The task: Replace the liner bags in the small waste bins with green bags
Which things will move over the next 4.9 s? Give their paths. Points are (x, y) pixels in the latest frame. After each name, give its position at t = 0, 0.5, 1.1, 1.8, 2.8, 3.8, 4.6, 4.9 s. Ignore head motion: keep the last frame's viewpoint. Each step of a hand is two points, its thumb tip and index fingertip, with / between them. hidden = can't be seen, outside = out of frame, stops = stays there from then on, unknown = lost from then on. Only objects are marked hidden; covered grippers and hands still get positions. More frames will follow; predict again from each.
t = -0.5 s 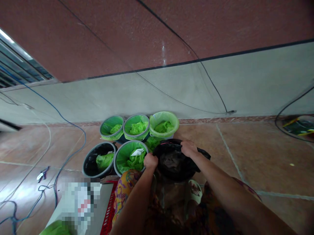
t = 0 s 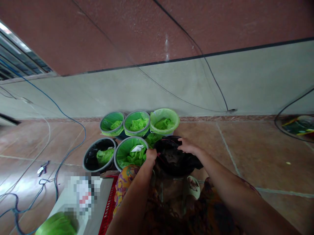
right hand: (178, 148)/(178, 141) (183, 146)/(181, 146) (176, 133)/(175, 131) (169, 132)/(169, 139) (188, 145)/(189, 149) (163, 138)/(165, 143) (183, 152)/(184, 155) (172, 140)/(166, 143)

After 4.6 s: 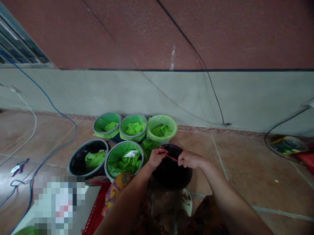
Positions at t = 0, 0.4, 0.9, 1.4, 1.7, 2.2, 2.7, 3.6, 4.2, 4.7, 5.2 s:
left hand: (167, 155)/(169, 154) (167, 159)/(170, 152) (167, 156)/(167, 156) (164, 157)/(164, 162) (164, 149)/(162, 154) (170, 156)/(169, 156) (164, 152)/(164, 154) (164, 151)/(166, 152) (163, 152)/(166, 153) (163, 151)/(163, 154) (163, 155)/(164, 147)
right hand: (181, 163)/(180, 167) (169, 150)/(163, 152) (170, 158)/(166, 160) (177, 147)/(174, 150) (172, 147)/(168, 147) (166, 150)/(161, 148) (168, 156)/(165, 154) (166, 156)/(160, 150) (166, 157)/(162, 151) (168, 155)/(163, 155) (169, 156)/(166, 158)

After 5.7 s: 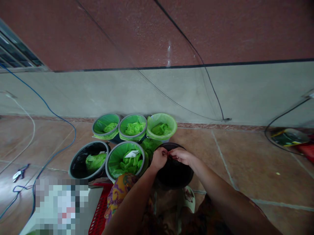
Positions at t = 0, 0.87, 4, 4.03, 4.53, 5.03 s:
bin with light green liner over its rim: (162, 127) (162, 127) hidden hidden (193, 139) (193, 139)
left hand: (165, 156)/(168, 155) (159, 159)/(160, 157) (169, 167)/(172, 168) (169, 167)/(171, 168) (165, 161)/(167, 160) (167, 154)/(168, 156)
right hand: (170, 157)/(168, 155) (175, 151)/(170, 151) unknown

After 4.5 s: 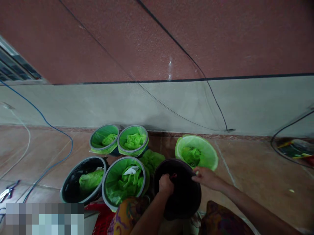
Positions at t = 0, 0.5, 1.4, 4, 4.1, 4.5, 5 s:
black drawstring bag: (178, 187) (177, 193) (179, 183) (155, 145) stops
left hand: (168, 182)/(170, 179) (171, 176)/(172, 178) (170, 166)/(154, 156) (115, 189)/(110, 192) unknown
right hand: (193, 179)/(193, 175) (172, 180)/(166, 180) unknown

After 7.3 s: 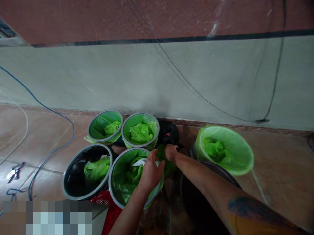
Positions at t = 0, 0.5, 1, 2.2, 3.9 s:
green plastic bag: (167, 161) (174, 150) (228, 128) outside outside
left hand: (162, 162)/(158, 151) (169, 160)/(165, 142) (191, 168)/(186, 143) (154, 221)/(177, 222) unknown
right hand: (169, 155)/(166, 153) (170, 141)/(175, 146) (248, 107)/(233, 115) outside outside

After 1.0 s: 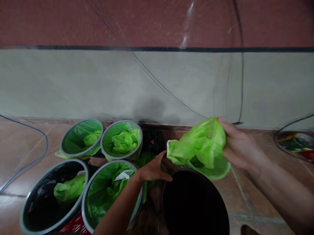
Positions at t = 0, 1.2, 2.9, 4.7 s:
green plastic bag: (199, 144) outside outside (196, 233)
left hand: (172, 183)/(169, 153) outside unknown
right hand: (217, 121)/(205, 128) outside outside (213, 211)/(208, 209)

